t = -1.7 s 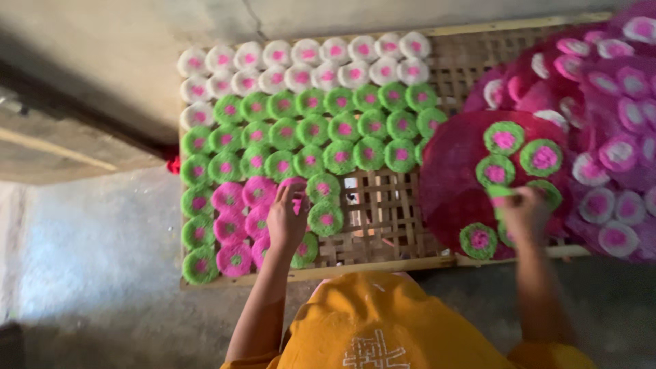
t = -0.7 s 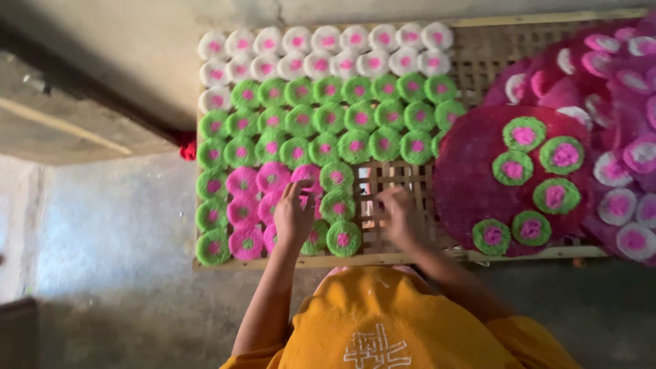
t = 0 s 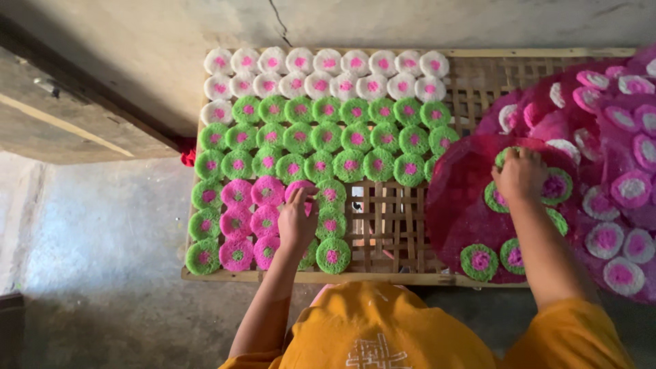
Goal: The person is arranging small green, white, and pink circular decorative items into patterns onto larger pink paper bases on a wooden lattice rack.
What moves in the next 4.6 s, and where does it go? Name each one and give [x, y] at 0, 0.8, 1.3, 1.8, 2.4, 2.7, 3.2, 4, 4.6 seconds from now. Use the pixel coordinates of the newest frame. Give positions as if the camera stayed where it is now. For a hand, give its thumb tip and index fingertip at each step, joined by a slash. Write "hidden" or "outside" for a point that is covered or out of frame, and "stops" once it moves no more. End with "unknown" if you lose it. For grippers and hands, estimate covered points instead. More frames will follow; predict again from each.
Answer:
green disc with pink center: [509, 159] [359, 194] stops
green disc with pink center: [496, 197] [496, 197] [496, 197] [508, 189] [363, 229] [361, 223] stops
green disc with pink center: [479, 261] [479, 261] [479, 261] [479, 261] [479, 261] [479, 261] [464, 251] [384, 259] [366, 254]
left hand: [316, 201]/[315, 191] [307, 205]/[307, 195] [320, 201]/[320, 193] [355, 192]/[348, 186] [341, 194]/[334, 186] [332, 199]/[328, 191] [340, 202]/[338, 191] [330, 203]/[329, 194] [381, 214]/[383, 202]
right hand: [501, 166]/[512, 156] [358, 190]/[362, 182] [422, 179]/[429, 166] [517, 194]/[521, 193] [372, 225]/[370, 212] [372, 224]/[377, 207] [456, 260]/[466, 250] [393, 261]/[386, 244] [447, 218]/[456, 205]

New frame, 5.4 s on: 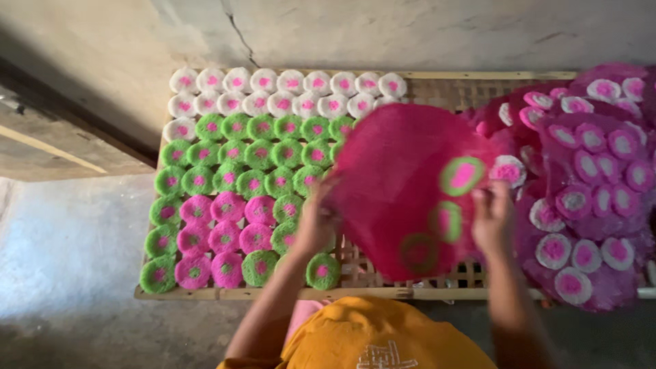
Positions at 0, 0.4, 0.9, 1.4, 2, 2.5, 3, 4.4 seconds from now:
green disc with pink center: [462, 175] [297, 199] [293, 187] [348, 209] [350, 204] stops
green disc with pink center: [447, 221] [277, 234] [277, 238] [302, 195] [377, 207] [374, 204] [382, 202] [382, 202]
green disc with pink center: [418, 252] [236, 257] [231, 259] [231, 259] [231, 259] [241, 255] [390, 204] hidden
dark red round sheet: [408, 190] [252, 203] [241, 201] stops
bright pink round sheet: [594, 164] [594, 164] [594, 164] [594, 164] [594, 164] [594, 164] [594, 164] [644, 167]
left hand: [337, 215]/[342, 179] [191, 208]/[181, 183] [276, 239]/[273, 223] [303, 196]/[300, 177] [328, 224]/[334, 198] [245, 252]/[242, 242] [337, 241]/[333, 216] [568, 138]/[587, 110]
right hand: [479, 192]/[483, 190] [307, 212]/[317, 192] [301, 191]/[301, 187] [347, 206]/[360, 196] [387, 201]/[386, 194] [375, 203]/[385, 191] [392, 209]/[394, 208] outside

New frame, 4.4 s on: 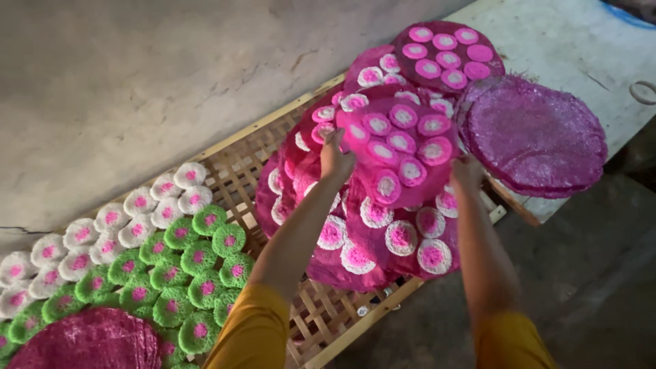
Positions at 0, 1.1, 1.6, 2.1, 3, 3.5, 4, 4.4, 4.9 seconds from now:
bright pink round sheet: [398, 149] [386, 210] [163, 338] outside outside stops
dark pink sheet with pink discs: hidden hidden [302, 229] [297, 239] [340, 101] [356, 188] stops
pink disc with white center: hidden hidden hidden [115, 340] [102, 356] [102, 356] [96, 362] [201, 368] outside
pink disc with white center: hidden hidden hidden [145, 368] outside outside outside outside outside
pink disc with white center: hidden hidden hidden [94, 332] [78, 350] stops
left hand: [349, 149]/[344, 123] [314, 180]/[315, 172] [58, 359]/[64, 342] outside outside outside/[118, 366] [130, 344]/[129, 338] outside outside
right hand: [454, 160]/[455, 160] [438, 198]/[439, 185] [245, 287]/[254, 284] [321, 226]/[341, 222] [381, 80]/[377, 79] [337, 264]/[340, 260] [139, 350]/[139, 355] [218, 343]/[216, 336] [197, 363]/[198, 359]

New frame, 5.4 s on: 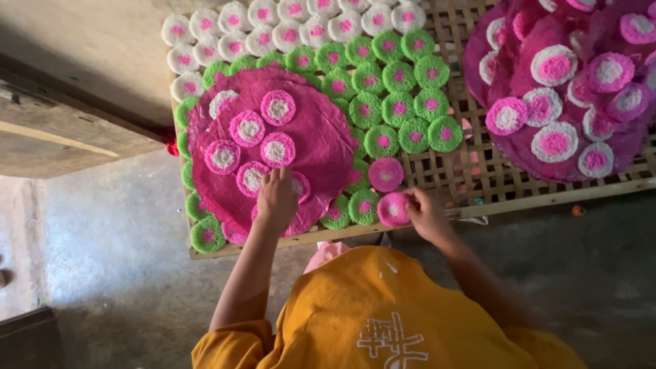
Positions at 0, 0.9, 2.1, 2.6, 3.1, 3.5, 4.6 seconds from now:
bright pink round sheet: [272, 152] [272, 152] [272, 152] [272, 152] [272, 152] [272, 152] [432, 116]
pink disc with white center: [296, 188] [408, 169] [419, 169] stops
pink disc with white center: [277, 150] [276, 152] [441, 156] [450, 165] stops
pink disc with white center: [277, 108] [277, 108] [316, 111] [415, 195] [410, 193] [425, 203] [425, 203]
pink disc with white center: [247, 128] [247, 128] [247, 128] [247, 123] [274, 119] [438, 189] [457, 197]
pink disc with white center: [222, 157] [222, 157] [222, 157] [222, 157] [222, 157] [222, 157] [388, 82]
pink disc with white center: [252, 178] [252, 178] [252, 178] [252, 178] [252, 178] [252, 178] [405, 119]
pink disc with white center: [266, 217] [266, 217] [266, 217] [266, 217] [266, 217] [266, 217] [391, 158]
left hand: [290, 187]/[284, 167] [269, 157]/[254, 153] [322, 114]/[320, 112] [253, 124]/[226, 105] [284, 120]/[280, 121] [363, 178]/[346, 151] [482, 126]/[479, 106]
right hand: [404, 204]/[403, 193] [410, 167]/[415, 153] [425, 153]/[425, 143] [426, 191]/[428, 177] [399, 181]/[402, 169] [444, 184]/[447, 168] [535, 50]/[541, 38]

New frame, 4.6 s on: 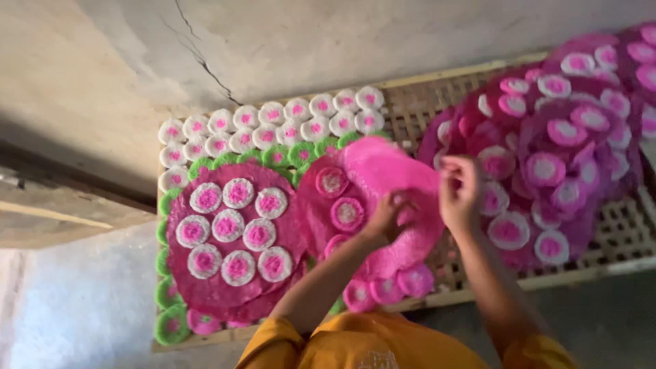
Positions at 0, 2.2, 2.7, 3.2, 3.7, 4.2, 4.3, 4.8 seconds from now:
bright pink round sheet: [374, 210] [361, 181] [361, 181] [361, 181] [366, 179] [469, 150] [588, 134] outside
pink disc with white center: [331, 182] [396, 95] stops
pink disc with white center: [347, 213] [279, 212] [428, 83] [418, 87] stops
pink disc with white center: [337, 247] hidden [330, 142] [441, 81] [444, 75] [440, 85] stops
left hand: [417, 222]/[415, 203] [278, 207]/[275, 200] [342, 131]/[336, 123] [375, 123]/[361, 109] [315, 160]/[306, 153] [364, 188]/[358, 173] [315, 213]/[309, 203] [416, 218]/[406, 208]
right hand: [444, 169]/[446, 160] [404, 96]/[402, 93] [428, 76]/[440, 65] [442, 75]/[443, 66] [438, 75]/[444, 59] [534, 118]/[538, 101] outside outside

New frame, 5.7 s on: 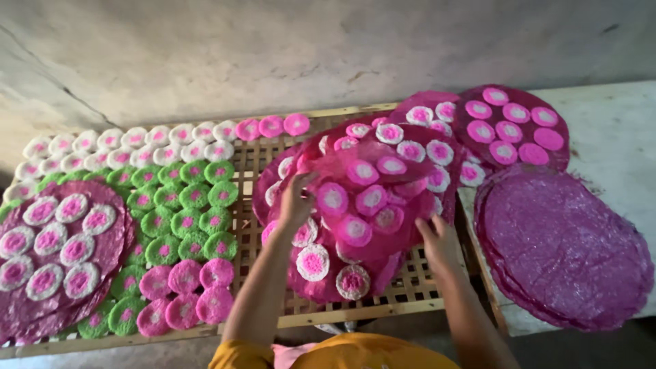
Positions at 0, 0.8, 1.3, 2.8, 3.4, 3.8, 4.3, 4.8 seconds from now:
dark red round sheet: hidden hidden hidden [73, 304] [51, 297] [73, 277] [134, 272] [134, 272]
pink round sheet with white discs: [56, 256] [56, 256] [56, 256] [54, 248] [46, 240] [99, 203] [156, 213] [156, 213]
dark pink sheet with pink discs: [367, 200] [343, 211] [371, 215] hidden hidden hidden hidden hidden
pile of pink sheets with discs: [343, 220] [343, 220] [357, 224] [333, 183] stops
left hand: [310, 196]/[316, 175] [299, 180]/[293, 172] [307, 202]/[301, 194] [13, 300]/outside outside [20, 229]/[23, 225] [146, 186]/[144, 176] [171, 167]/[161, 161]
right hand: [417, 222]/[421, 214] [395, 241]/[405, 234] [440, 221]/[443, 213] [121, 208]/[124, 198] [92, 194]/[93, 188] [144, 163]/[147, 158] [174, 187]/[171, 180] [176, 187]/[173, 175]

